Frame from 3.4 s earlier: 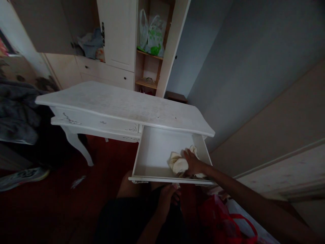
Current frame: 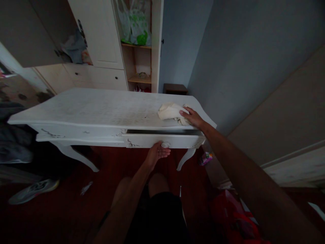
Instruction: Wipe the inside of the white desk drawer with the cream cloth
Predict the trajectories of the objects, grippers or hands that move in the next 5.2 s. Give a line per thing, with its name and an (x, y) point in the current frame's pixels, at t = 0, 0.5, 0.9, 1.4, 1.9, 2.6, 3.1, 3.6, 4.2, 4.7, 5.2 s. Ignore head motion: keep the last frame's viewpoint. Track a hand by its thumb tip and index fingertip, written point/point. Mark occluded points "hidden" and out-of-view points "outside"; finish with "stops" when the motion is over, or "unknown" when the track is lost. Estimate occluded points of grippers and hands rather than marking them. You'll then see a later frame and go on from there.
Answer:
cream cloth: (172, 113) (172, 112) (173, 112) (173, 113) (164, 111) (122, 143) (128, 154) (155, 151) (185, 148) (180, 141) (135, 141)
left hand: (161, 141)/(168, 148) (164, 135)/(166, 137) (156, 136)/(156, 135) (115, 109)/(116, 113) (119, 111)/(118, 112) stops
right hand: (179, 111)/(179, 110) (179, 111)/(179, 110) (178, 114)/(184, 104) (176, 116)/(186, 104) (163, 119)/(166, 109) (131, 150)/(124, 142) (135, 157)/(128, 148) (162, 155)/(155, 145) (192, 154)/(183, 144) (187, 148)/(182, 134) (144, 149)/(138, 136)

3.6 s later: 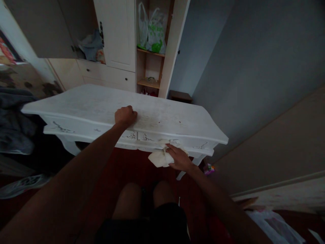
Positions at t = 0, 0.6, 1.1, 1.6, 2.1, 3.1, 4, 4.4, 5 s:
cream cloth: (162, 157) (192, 157) (189, 149) (144, 144) (129, 155) (181, 157) (172, 112) (170, 115) (176, 117)
right hand: (170, 162)/(164, 151) (201, 164)/(192, 153) (196, 157)/(194, 143) (154, 153)/(150, 139) (139, 156)/(133, 148) (188, 162)/(183, 152) (178, 121)/(178, 107) (177, 126)/(178, 111) (179, 139)/(173, 142)

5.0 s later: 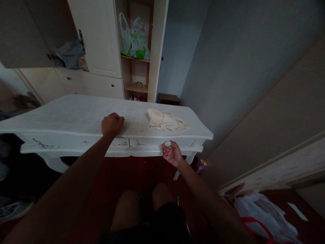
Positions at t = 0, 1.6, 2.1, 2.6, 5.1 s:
cream cloth: (166, 120) (166, 120) (171, 122) (152, 156) (192, 153)
white desk drawer: (166, 144) hidden hidden (172, 178) (167, 174)
left hand: (120, 118)/(120, 120) (148, 109)/(137, 106) (173, 128)/(169, 119) (147, 158)/(149, 152) (192, 148)/(190, 139)

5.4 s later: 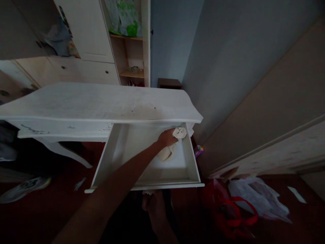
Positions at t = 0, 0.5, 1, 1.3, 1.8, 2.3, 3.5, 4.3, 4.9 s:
cream cloth: (170, 144) (169, 174) (179, 172) (155, 170) (141, 167) (136, 138) (171, 140) (174, 168) (123, 157)
left hand: (176, 141)/(179, 133) (182, 177)/(183, 177) (177, 178)/(184, 174) (152, 175)/(159, 173) (122, 163)/(136, 153) (131, 133)/(135, 131) (173, 133)/(171, 124) (175, 171)/(184, 168) (119, 160)/(128, 162)

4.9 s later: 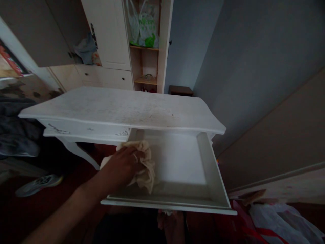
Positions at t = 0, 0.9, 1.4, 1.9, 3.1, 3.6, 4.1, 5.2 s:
cream cloth: (140, 165) (131, 189) (187, 187) (211, 179) (175, 147) (146, 150) (146, 149) (148, 152)
white desk drawer: (169, 169) (169, 167) (165, 166) (162, 164) (165, 165) (167, 168) (171, 170) (171, 169)
left hand: (137, 168)/(145, 171) (124, 198)/(138, 183) (214, 214)/(215, 209) (227, 185)/(233, 184) (177, 142)/(177, 141) (152, 142)/(143, 142) (153, 140)/(146, 141) (154, 139)/(146, 141)

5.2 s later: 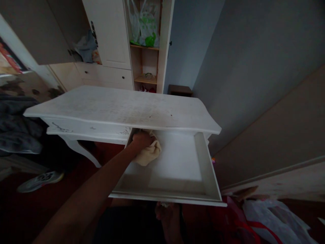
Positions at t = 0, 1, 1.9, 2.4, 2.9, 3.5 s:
cream cloth: (148, 150) (182, 146) (185, 177) (159, 173) (150, 171) (147, 142)
white desk drawer: (169, 166) (161, 165) (160, 162) (164, 160) (167, 162) (170, 165)
left hand: (154, 137)/(146, 140) (196, 144)/(191, 141) (200, 185)/(195, 179) (166, 183)/(165, 178) (134, 180)/(153, 165) (133, 145)/(143, 138)

